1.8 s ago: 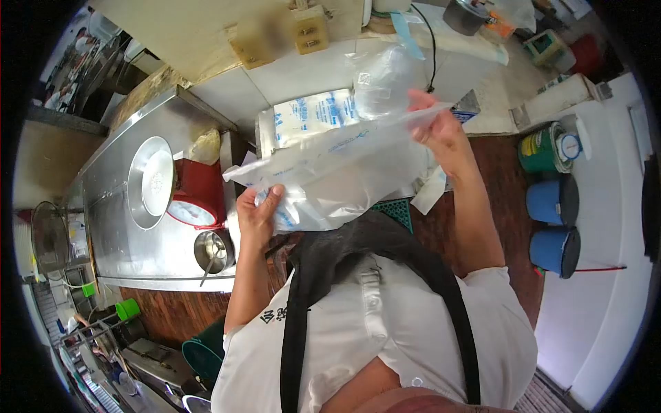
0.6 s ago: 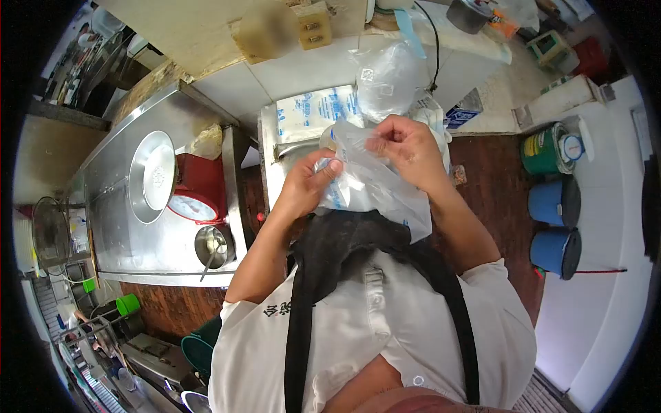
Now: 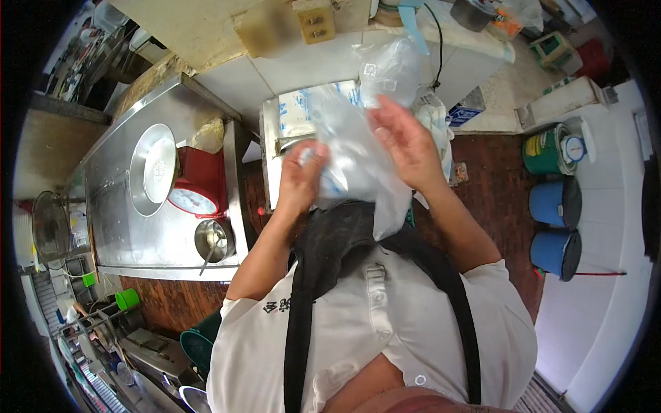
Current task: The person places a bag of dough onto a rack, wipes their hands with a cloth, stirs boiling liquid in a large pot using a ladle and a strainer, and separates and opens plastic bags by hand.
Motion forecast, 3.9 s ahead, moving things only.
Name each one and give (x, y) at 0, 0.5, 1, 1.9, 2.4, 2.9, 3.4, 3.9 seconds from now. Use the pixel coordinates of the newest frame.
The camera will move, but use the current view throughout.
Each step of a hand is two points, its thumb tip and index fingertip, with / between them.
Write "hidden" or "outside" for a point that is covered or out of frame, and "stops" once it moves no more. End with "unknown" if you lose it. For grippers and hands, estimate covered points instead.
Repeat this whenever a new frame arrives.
bunch of clear plastic bags with blue print: (346, 176) (320, 165) (310, 222) (335, 175) (328, 177) (347, 196) (306, 189) (270, 192)
clear plastic bag with blue print: hidden (358, 120) (362, 170) (420, 159) (407, 147) (345, 146) (318, 129) (318, 129)
left hand: (320, 148)/(324, 151) (277, 142)/(282, 142) (301, 210)/(311, 193) (332, 136)/(334, 135) (323, 146)/(321, 142) (319, 162)/(315, 161) (272, 165)/(285, 168) (197, 179)/(215, 167)
right hand: (375, 134)/(380, 101) (369, 106)/(383, 90) (413, 87)/(407, 95) (356, 129)/(353, 130) (372, 117)/(367, 116) (368, 141)/(370, 140) (343, 186)/(343, 142) (334, 197)/(325, 158)

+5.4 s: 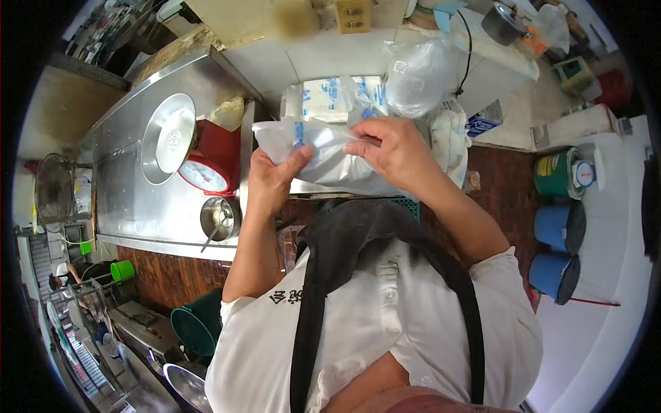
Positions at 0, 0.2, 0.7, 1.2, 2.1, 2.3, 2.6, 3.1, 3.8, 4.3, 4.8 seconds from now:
bunch of clear plastic bags with blue print: (325, 155) (327, 155) (339, 169) (344, 170) (355, 187) (354, 194) (337, 177) (346, 188) (359, 191) (356, 194) (355, 196)
clear plastic bag with blue print: hidden hidden hidden hidden (385, 143) (369, 151) (369, 124) stops
left hand: (308, 148)/(304, 139) (311, 138)/(305, 131) (315, 148)/(312, 138) (319, 158)/(312, 137) (338, 138)/(343, 139) (335, 154)/(334, 157) (302, 145)/(308, 150) (310, 180)/(308, 175) (348, 151)/(352, 144) (346, 157)/(350, 148) (352, 160)/(353, 158)
right hand: (350, 154)/(354, 131) (347, 150)/(354, 137) (354, 152)/(355, 143) (369, 141)/(363, 128) (394, 141)/(397, 140) (394, 156)/(399, 152) (416, 133)/(421, 115) (376, 151)/(371, 140) (380, 140)/(378, 122) (367, 154)/(371, 148) (371, 152)/(375, 143)

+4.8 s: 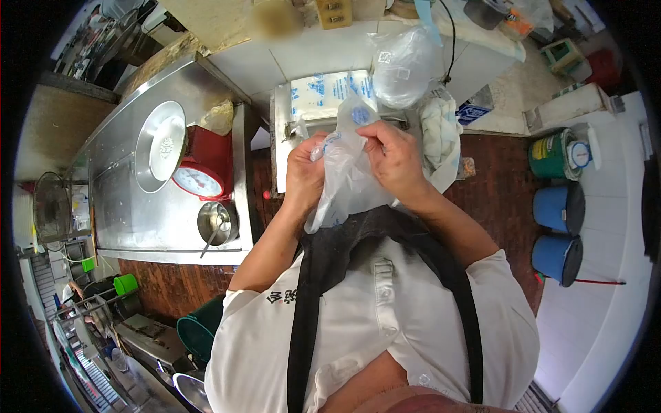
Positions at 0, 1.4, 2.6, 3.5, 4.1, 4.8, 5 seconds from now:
bunch of clear plastic bags with blue print: (346, 186) (347, 189) (348, 174) (366, 161) (342, 165) (336, 164) (338, 155)
clear plastic bag with blue print: hidden (363, 139) (361, 95) (361, 95) hidden hidden hidden
clear plastic bag with blue print: hidden hidden hidden hidden (375, 129) (367, 92) (367, 92)
left hand: (340, 150)/(342, 148) (332, 152)/(326, 153) (328, 139)/(335, 125) (343, 119)/(339, 121) (317, 98)/(321, 106) (305, 132)/(304, 134) (325, 135)/(311, 114)
right hand: (359, 140)/(362, 131) (391, 136)/(396, 135) (355, 131)/(349, 115) (369, 121)/(369, 112) (412, 90)/(403, 95) (411, 111)/(409, 107) (353, 150)/(352, 124)

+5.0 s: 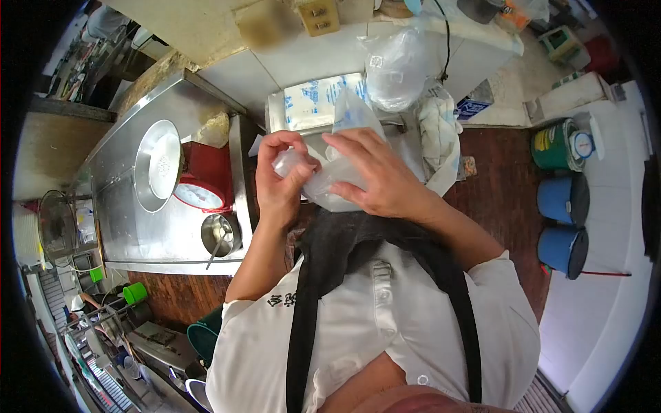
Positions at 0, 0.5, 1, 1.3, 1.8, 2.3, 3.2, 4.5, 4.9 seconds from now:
bunch of clear plastic bags with blue print: (325, 181) (338, 167) (344, 170) (347, 177) (343, 175) (338, 197) (329, 182) (339, 187) (338, 192)
clear plastic bag with blue print: hidden hidden hidden hidden hidden (337, 167) (363, 139) stops
left hand: (310, 162)/(296, 138) (303, 146)/(296, 143) (311, 150)/(308, 139) (317, 149)/(311, 138) (308, 150)/(304, 148) (324, 155)/(319, 137) (306, 148)/(298, 145) (339, 133)/(342, 125) (327, 145)/(323, 150)
right hand: (340, 174)/(337, 148) (364, 141)/(365, 127) (358, 142)/(358, 130) (364, 147)/(366, 133) (363, 157)/(363, 143) (351, 132)/(348, 116) (398, 135)/(402, 118) (394, 120)/(390, 119) (391, 132)/(399, 127)

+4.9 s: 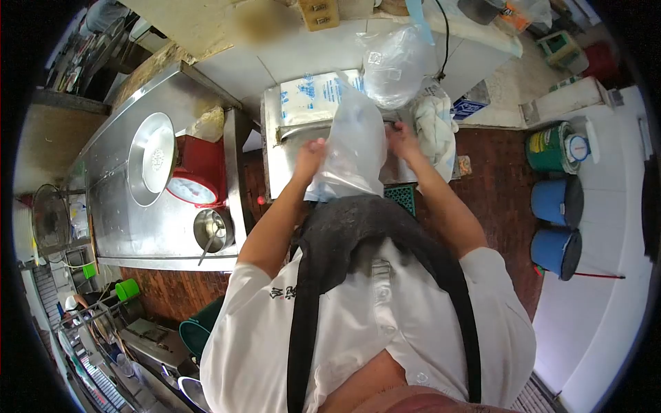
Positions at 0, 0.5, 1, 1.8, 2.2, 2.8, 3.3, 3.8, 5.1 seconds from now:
bunch of clear plastic bags with blue print: (333, 188) (317, 164) (331, 167) (331, 160) (337, 175) (325, 174) (336, 182) (338, 186) (332, 160)
clear plastic bag with blue print: (356, 139) (349, 106) (349, 106) hidden hidden hidden hidden hidden hidden
clear plastic bag with blue print: hidden hidden hidden (355, 129) (359, 127) (357, 135) (370, 155) (360, 142) (358, 91)
left hand: (323, 140)/(319, 145) (310, 159)/(299, 126) (312, 146)/(304, 142) (306, 99)/(311, 105) (310, 128)/(319, 123) (319, 138)/(317, 127) (337, 149)/(330, 149) (337, 157)/(335, 154) (332, 137)/(334, 117)
right hand: (387, 129)/(395, 124) (336, 159)/(334, 143) (345, 140)/(346, 133) (398, 81)/(389, 82) (401, 110)/(395, 113) (401, 102)/(394, 104) (373, 138)/(381, 134) (372, 132)/(372, 135) (343, 118)/(340, 101)

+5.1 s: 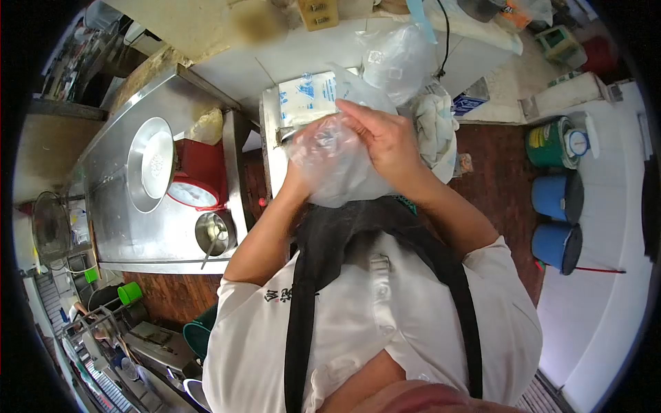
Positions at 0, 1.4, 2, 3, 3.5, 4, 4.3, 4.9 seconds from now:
bunch of clear plastic bags with blue print: (336, 165) (327, 162) (312, 191) (336, 183) (365, 172) (352, 182) (336, 170) (342, 165)
clear plastic bag with blue print: hidden hidden hidden (369, 155) (401, 121) (367, 119) (367, 105) (367, 105)
left hand: (335, 141)/(337, 120) (327, 157)/(314, 115) (281, 157)/(290, 149) (337, 153)/(338, 132) (343, 115)/(345, 117) (336, 137)/(333, 140) (295, 131)/(305, 135) (319, 166)/(308, 159)
right hand: (347, 123)/(344, 105) (350, 156)/(347, 134) (377, 146)/(375, 128) (439, 123)/(434, 120) (412, 112)/(408, 109) (390, 124)/(390, 126) (374, 162)/(376, 131) (355, 153)/(365, 132)

